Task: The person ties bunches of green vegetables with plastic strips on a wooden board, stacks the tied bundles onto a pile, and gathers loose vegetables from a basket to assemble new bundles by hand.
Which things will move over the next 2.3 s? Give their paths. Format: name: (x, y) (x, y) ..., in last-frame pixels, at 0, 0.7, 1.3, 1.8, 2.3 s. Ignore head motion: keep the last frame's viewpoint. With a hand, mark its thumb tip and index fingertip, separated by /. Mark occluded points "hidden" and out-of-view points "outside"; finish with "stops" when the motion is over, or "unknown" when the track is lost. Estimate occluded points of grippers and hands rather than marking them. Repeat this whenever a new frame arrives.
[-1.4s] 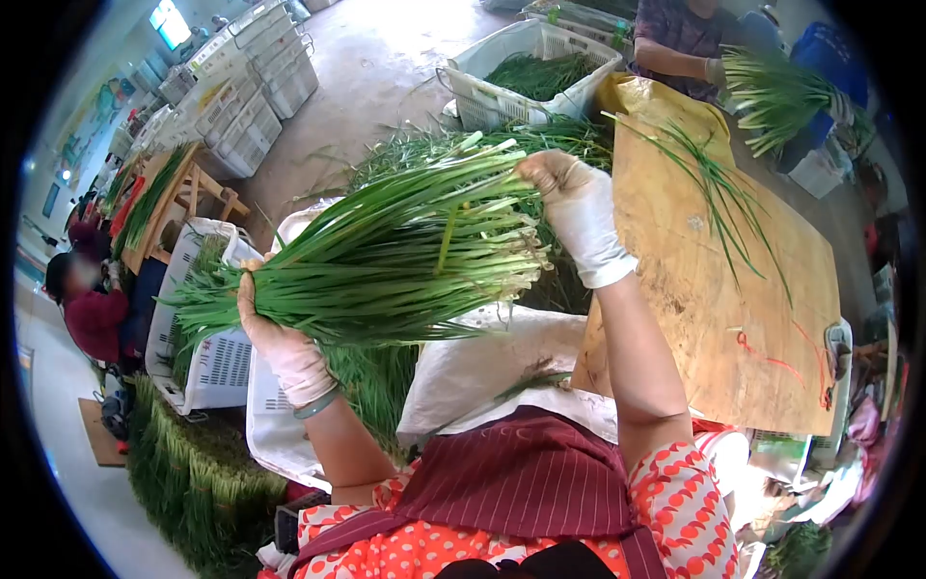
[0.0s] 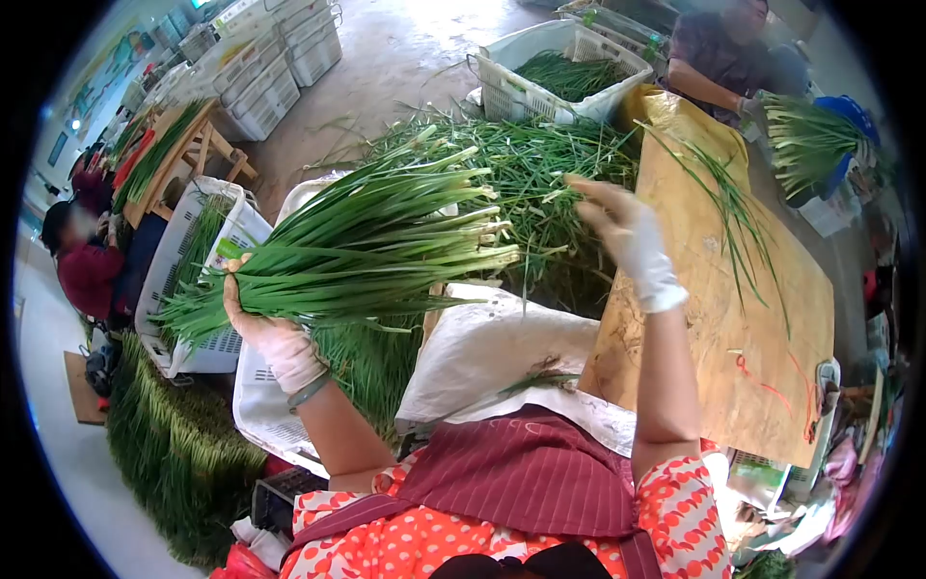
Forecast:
bunch of green garlic chives: (352, 252) (350, 262) (351, 278) (355, 294) (350, 299)
left hand: (230, 279)/(231, 261) (227, 295)/(229, 277) (223, 306)/(222, 290) (219, 307)/(216, 286) (217, 308)/(213, 285)
right hand: (584, 209)/(576, 180) (637, 176)/(640, 164) (563, 163)/(554, 163) (477, 237)/(458, 218) (575, 162)/(575, 147)

